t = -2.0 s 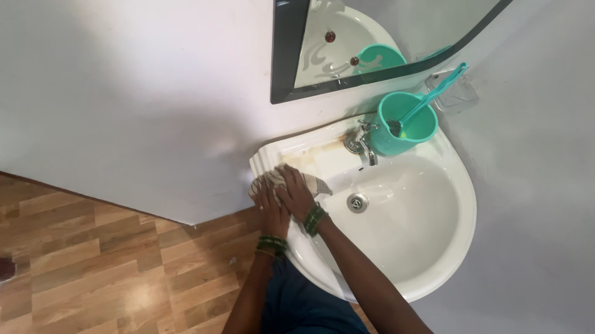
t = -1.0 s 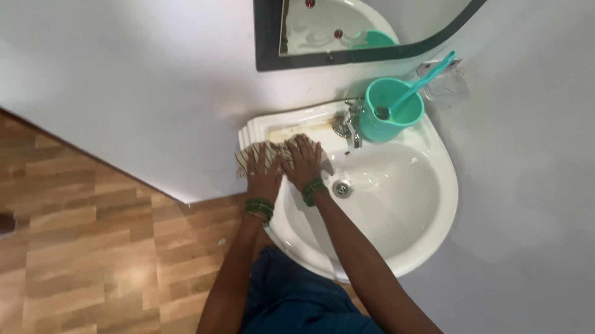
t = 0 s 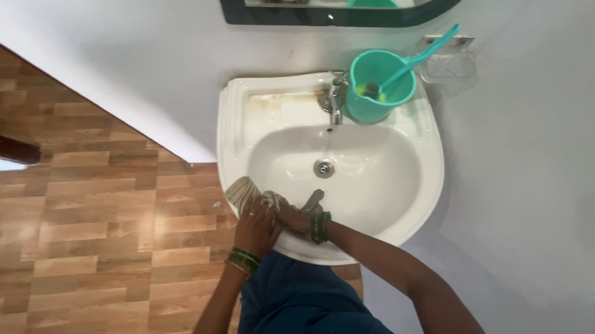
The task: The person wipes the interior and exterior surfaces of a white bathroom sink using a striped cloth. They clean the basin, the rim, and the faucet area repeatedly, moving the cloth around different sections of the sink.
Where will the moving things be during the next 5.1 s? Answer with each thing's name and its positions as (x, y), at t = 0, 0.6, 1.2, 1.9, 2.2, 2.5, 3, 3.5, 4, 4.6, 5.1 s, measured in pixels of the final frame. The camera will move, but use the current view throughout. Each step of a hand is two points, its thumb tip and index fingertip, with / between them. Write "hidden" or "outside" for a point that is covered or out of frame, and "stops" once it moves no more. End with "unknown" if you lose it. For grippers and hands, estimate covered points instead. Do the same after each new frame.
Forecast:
striped cloth: (268, 200) (271, 159) (362, 178) (282, 210) (298, 184) (337, 167) (354, 161) (339, 147) (387, 153) (300, 210) (372, 202)
left hand: (280, 223)/(275, 206) (273, 189)/(268, 168) (360, 206)/(363, 186) (269, 212)/(272, 206) (280, 183)/(299, 174) (314, 196)/(322, 154) (341, 194)/(339, 168) (353, 180)/(345, 158) (373, 177)/(379, 159) (291, 214)/(301, 211) (361, 216)/(362, 204)
right hand: (271, 212)/(268, 196) (272, 182)/(276, 163) (364, 192)/(365, 163) (275, 204)/(271, 202) (298, 183)/(311, 168) (336, 163)/(348, 156) (363, 165)/(362, 157) (344, 145)/(334, 134) (396, 170)/(393, 151) (305, 217)/(314, 220) (370, 204)/(375, 197)

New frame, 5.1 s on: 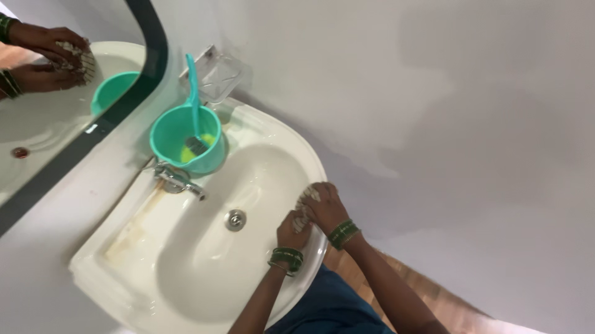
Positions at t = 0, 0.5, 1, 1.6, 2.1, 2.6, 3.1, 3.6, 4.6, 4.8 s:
striped cloth: (306, 206) (269, 120) (279, 126) (330, 164) (337, 231) (341, 195) (312, 132) (305, 127) (347, 237) (342, 244)
left hand: (311, 222)/(303, 214) (280, 136)/(272, 121) (297, 139)/(284, 126) (347, 179)/(336, 164) (347, 243)/(341, 233) (354, 213)/(342, 195) (326, 148)/(310, 135) (322, 147)/(303, 135) (361, 250)/(341, 243) (352, 252)/(338, 244)
right hand: (306, 211)/(304, 201) (274, 125)/(269, 112) (288, 130)/(278, 117) (333, 170)/(330, 155) (337, 235)/(338, 220) (343, 198)/(344, 184) (316, 136)/(312, 126) (310, 133)/(305, 122) (356, 242)/(352, 229) (358, 249)/(349, 236)

